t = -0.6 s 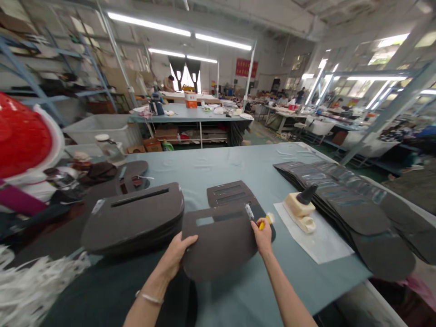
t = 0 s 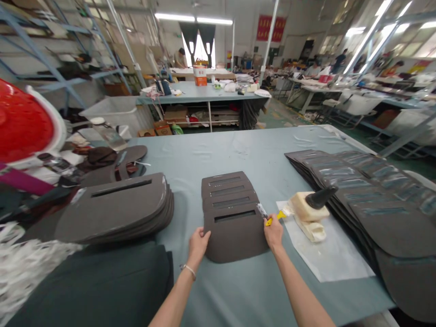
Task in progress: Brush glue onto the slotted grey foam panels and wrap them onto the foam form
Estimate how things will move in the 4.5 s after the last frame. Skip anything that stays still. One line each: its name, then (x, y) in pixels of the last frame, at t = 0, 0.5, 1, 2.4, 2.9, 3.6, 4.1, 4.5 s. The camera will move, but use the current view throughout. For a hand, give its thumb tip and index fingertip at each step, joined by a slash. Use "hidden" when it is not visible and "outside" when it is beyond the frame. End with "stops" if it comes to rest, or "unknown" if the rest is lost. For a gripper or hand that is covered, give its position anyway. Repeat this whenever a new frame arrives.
yellow-handled glue brush: (278, 216) (275, 216) (274, 214) (281, 215) (194, 247) (235, 243) (274, 226) (272, 228)
slotted grey foam panel: (236, 233) (236, 233) (237, 231) (233, 212) stops
dark green fabric piece: (95, 289) (95, 289) (95, 289) (95, 289) (86, 317) (192, 279) (240, 249) (239, 250)
left hand: (210, 231)/(207, 230) (208, 232)/(205, 229) (207, 232)/(203, 229) (187, 245)/(186, 242) (143, 298)/(142, 296) (161, 281)/(156, 276) (212, 251)/(210, 245) (210, 256)/(207, 246)
right hand: (266, 219)/(268, 219) (268, 220)/(268, 217) (267, 220)/(266, 216) (275, 225)/(272, 220) (180, 274)/(187, 261) (223, 262)/(227, 256) (264, 238)/(265, 234) (263, 239)/(263, 237)

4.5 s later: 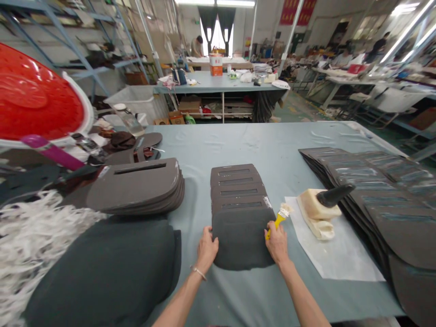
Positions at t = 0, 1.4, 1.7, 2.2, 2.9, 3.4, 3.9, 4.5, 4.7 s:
yellow-handled glue brush: (278, 221) (361, 254) (265, 229) (80, 180) (149, 153) (70, 203) (121, 180) (94, 160) (114, 161)
dark green fabric piece: (243, 238) (241, 227) stops
right hand: (268, 230)/(268, 228) (358, 251)/(350, 247) unknown

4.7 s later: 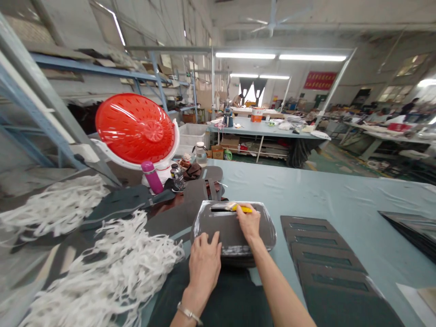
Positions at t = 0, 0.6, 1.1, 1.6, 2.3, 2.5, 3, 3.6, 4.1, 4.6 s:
yellow-handled glue brush: (240, 208) (288, 221) (300, 236) (404, 294) outside outside outside outside outside outside
slotted grey foam panel: (234, 228) (231, 228) (236, 237) (377, 315) outside outside outside outside outside outside
left hand: (218, 243)/(218, 233) (265, 218)/(260, 218) (270, 228)/(265, 224) outside/(380, 307) outside outside outside/(325, 326) outside stops
right hand: (242, 206)/(239, 207) (283, 222)/(277, 219) (288, 232)/(284, 233) (420, 306)/(405, 300) outside outside outside outside outside outside

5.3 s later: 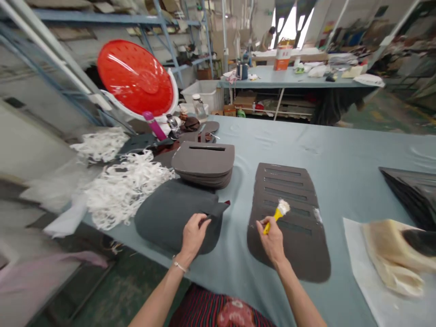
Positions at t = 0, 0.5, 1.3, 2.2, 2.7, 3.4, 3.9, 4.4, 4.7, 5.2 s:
yellow-handled glue brush: (276, 216) (247, 214) (344, 264) outside (435, 303) (179, 145) (176, 133) (225, 154) (176, 158) (214, 162)
dark green fabric piece: (178, 215) (204, 230) (283, 262) (280, 248) stops
left hand: (209, 221)/(209, 221) (185, 214)/(179, 210) (253, 243)/(251, 229) (243, 239)/(240, 246) (248, 238)/(249, 240) (182, 167)/(184, 161) (180, 166)/(182, 160) (183, 166)/(185, 161) (162, 149)/(173, 150) (172, 152)/(176, 150)
right hand: (260, 223)/(263, 222) (234, 223)/(240, 221) (325, 264)/(327, 263) outside outside (178, 144)/(183, 145) (176, 130)/(179, 132) (228, 150)/(228, 154) (176, 156)/(177, 159) (212, 159)/(215, 161)

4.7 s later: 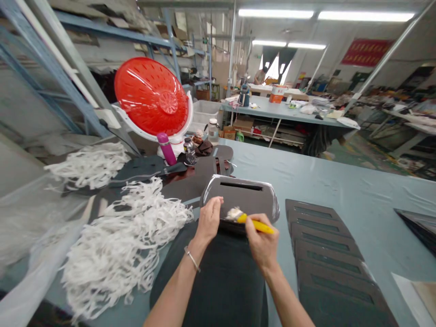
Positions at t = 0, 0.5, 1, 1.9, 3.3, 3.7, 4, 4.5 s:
yellow-handled glue brush: (248, 221) (292, 226) (270, 193) (296, 204) outside outside outside outside
slotted grey foam panel: (240, 200) (240, 200) (240, 200) (239, 200) outside outside outside outside
left hand: (219, 202)/(225, 200) (223, 202)/(223, 196) (227, 207)/(227, 199) (263, 198)/(262, 197) outside outside outside/(325, 325) outside/(321, 323)
right hand: (250, 220)/(248, 222) (291, 222)/(292, 224) (269, 190)/(268, 191) (289, 202)/(287, 198) outside outside outside outside

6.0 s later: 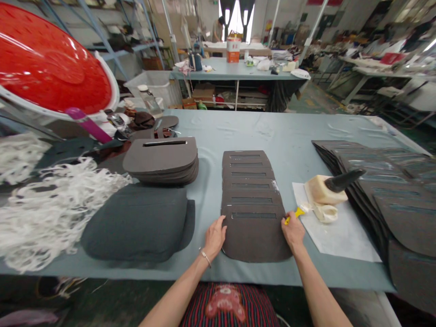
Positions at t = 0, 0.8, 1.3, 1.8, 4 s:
yellow-handled glue brush: (296, 213) (227, 204) (211, 207) (294, 233) hidden
dark green fabric piece: (136, 223) (137, 223) (164, 225) (249, 248) (238, 222)
left hand: (224, 227)/(225, 217) (168, 222)/(172, 222) (135, 223)/(120, 219) (219, 241)/(214, 225) unknown
right hand: (285, 219)/(287, 217) (214, 216)/(218, 212) (196, 218)/(202, 214) (281, 240)/(281, 236) unknown

